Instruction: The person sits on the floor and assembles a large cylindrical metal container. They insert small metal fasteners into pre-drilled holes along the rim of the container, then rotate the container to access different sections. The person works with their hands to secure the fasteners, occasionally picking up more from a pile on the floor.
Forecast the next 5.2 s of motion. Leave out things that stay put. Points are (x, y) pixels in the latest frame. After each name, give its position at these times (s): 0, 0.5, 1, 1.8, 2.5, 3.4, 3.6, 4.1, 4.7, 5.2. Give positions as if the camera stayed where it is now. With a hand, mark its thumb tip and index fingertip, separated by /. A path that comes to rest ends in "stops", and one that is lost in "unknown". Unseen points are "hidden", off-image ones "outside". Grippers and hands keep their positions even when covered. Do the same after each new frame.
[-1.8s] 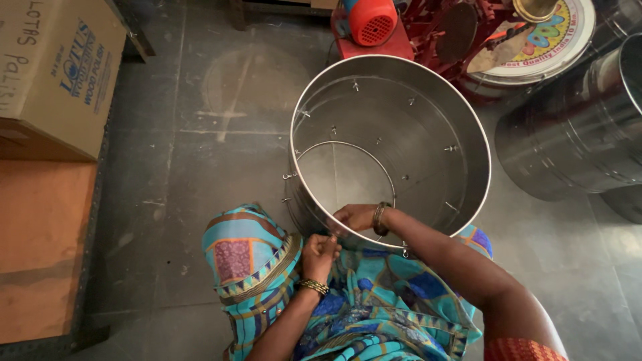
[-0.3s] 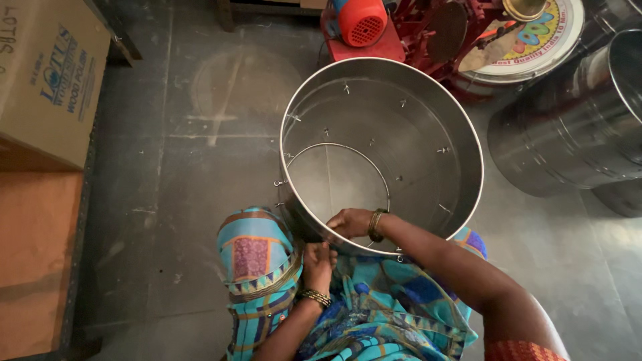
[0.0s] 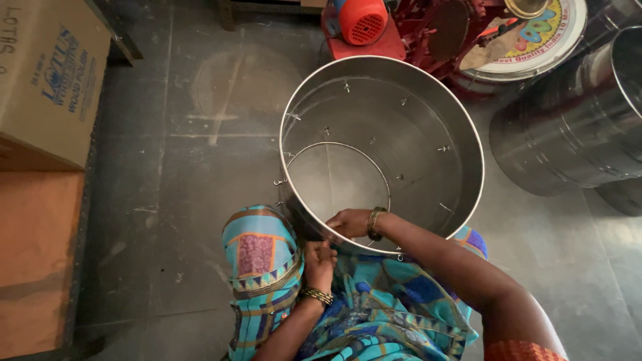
large steel cylindrical container with eye bolts: (379, 157) (377, 155) (374, 150) (389, 144) (385, 145) (290, 158) (288, 156) (296, 155) (383, 160) (381, 174)
left hand: (325, 242)/(326, 247) (324, 239)/(324, 241) (309, 229)/(297, 222) (294, 161)/(266, 150) (283, 158)/(275, 133) (182, 200)/(163, 199) (179, 200)/(153, 194) (287, 156)/(262, 160) (276, 137)/(272, 158) (275, 132)/(270, 153)
right hand: (331, 236)/(328, 241) (333, 207)/(327, 201) (480, 165)/(478, 158) (461, 191)/(476, 166) (467, 185)/(476, 165) (420, 188)/(413, 197) (416, 180)/(402, 194) (415, 178)/(402, 179) (501, 158)/(493, 173) (487, 160)/(482, 174)

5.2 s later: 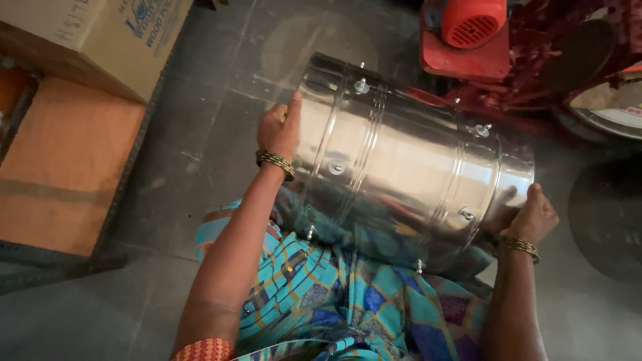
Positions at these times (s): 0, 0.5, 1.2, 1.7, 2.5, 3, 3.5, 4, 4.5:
large steel cylindrical container with eye bolts: (404, 170) (396, 172) (374, 161) (371, 156) (375, 149) (375, 152) (375, 146) (381, 148) (381, 148)
left hand: (299, 95)/(291, 120) (296, 109)/(284, 117) (291, 102)/(278, 106) (286, 103)/(275, 103) (289, 100)/(277, 98) (292, 101)/(282, 101) (289, 97)/(279, 95) (294, 94)/(282, 88) (296, 97)/(285, 94)
right hand: (535, 185)/(525, 200) (515, 186)/(512, 195) (447, 204)/(451, 192) (438, 197)/(441, 198) (438, 186)/(435, 201) (437, 198)/(439, 194) (438, 190)/(449, 192) (449, 203)/(451, 194) (343, 173)/(341, 167)

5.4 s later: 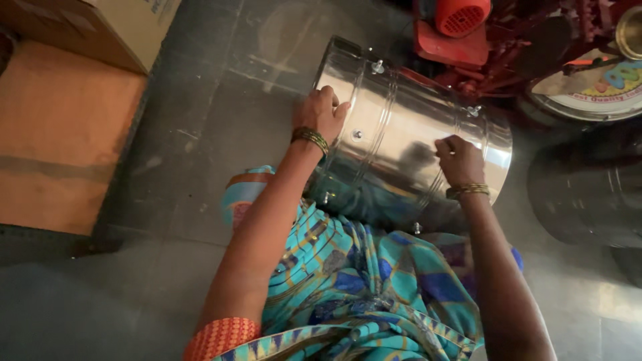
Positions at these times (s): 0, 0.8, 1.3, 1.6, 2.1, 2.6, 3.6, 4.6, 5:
large steel cylindrical container with eye bolts: (406, 138) (394, 145) (395, 143) (402, 143) (400, 143) (410, 146) (428, 148) (427, 147) (416, 140)
left hand: (346, 101)/(333, 96) (335, 102)/(312, 94) (335, 101)/(311, 93) (335, 103)/(311, 95) (330, 103)/(307, 95) (335, 99)/(309, 86) (340, 72)/(329, 96) (350, 92)/(328, 85) (354, 96)/(335, 83)
right hand: (435, 140)/(436, 146) (359, 151)/(347, 142) (343, 147)/(351, 142) (341, 142)/(355, 145) (351, 131)/(355, 143) (435, 141)/(434, 151) (551, 178)/(527, 187) (488, 190)/(490, 182) (476, 190)/(480, 194)

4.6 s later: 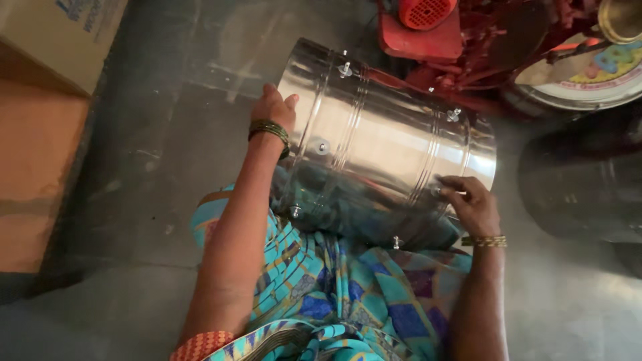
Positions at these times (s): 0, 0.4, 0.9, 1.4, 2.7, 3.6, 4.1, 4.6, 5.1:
large steel cylindrical container with eye bolts: (379, 148) (370, 142) (365, 140) (364, 138) (357, 135) (355, 138) (355, 137) (361, 135) (366, 135)
left hand: (296, 97)/(273, 91) (302, 101)/(282, 88) (302, 103)/(285, 90) (300, 102)/(286, 91) (295, 105)/(287, 100) (289, 108)/(285, 103) stops
right hand: (445, 190)/(447, 180) (436, 189)/(442, 192) (431, 183)/(445, 185) (437, 178)/(444, 194) (324, 131)/(336, 137) (326, 128)/(337, 128) (332, 143)/(332, 137) (322, 139)/(333, 133) (329, 129)/(340, 137)

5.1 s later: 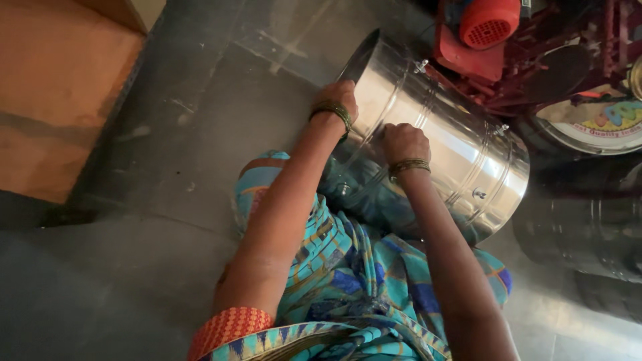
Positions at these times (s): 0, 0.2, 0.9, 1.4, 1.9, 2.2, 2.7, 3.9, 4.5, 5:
large steel cylindrical container with eye bolts: (421, 140) (422, 141) (427, 154) (423, 180) (440, 163) (440, 159) (435, 160) (420, 150) stops
left hand: (352, 102)/(349, 93) (348, 97)/(349, 92) (367, 93)/(348, 77) (360, 70)/(336, 96) (361, 70)/(341, 96) (363, 81)/(338, 106) (372, 90)/(338, 86) (371, 83)/(342, 78) (366, 83)/(338, 82) (360, 84)/(330, 80)
right hand: (386, 128)/(393, 137) (391, 130)/(394, 134) (495, 161)/(491, 166) (538, 202)/(526, 213) (557, 207)/(536, 221) (534, 211)/(526, 227) (526, 211)/(541, 206) (470, 206)/(470, 205) (472, 203)/(475, 204) (472, 188)/(477, 207)

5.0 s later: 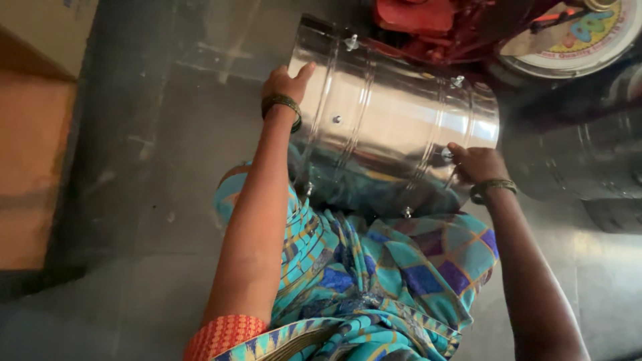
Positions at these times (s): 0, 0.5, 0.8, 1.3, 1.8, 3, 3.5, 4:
large steel cylindrical container with eye bolts: (389, 120) (393, 120) (395, 119) (396, 120) (391, 119) (375, 117) stops
left hand: (315, 65)/(285, 68) (319, 66)/(290, 70) (319, 64)/(290, 67) (319, 63)/(289, 65) (320, 64)/(294, 69) (319, 69)/(296, 73) stops
right hand: (452, 149)/(460, 168) (452, 158)/(458, 159) (455, 159)/(461, 160) (453, 151)/(459, 163) (412, 128)/(423, 128) (337, 114)/(349, 117) (347, 126)/(337, 119) (333, 117)/(356, 117)

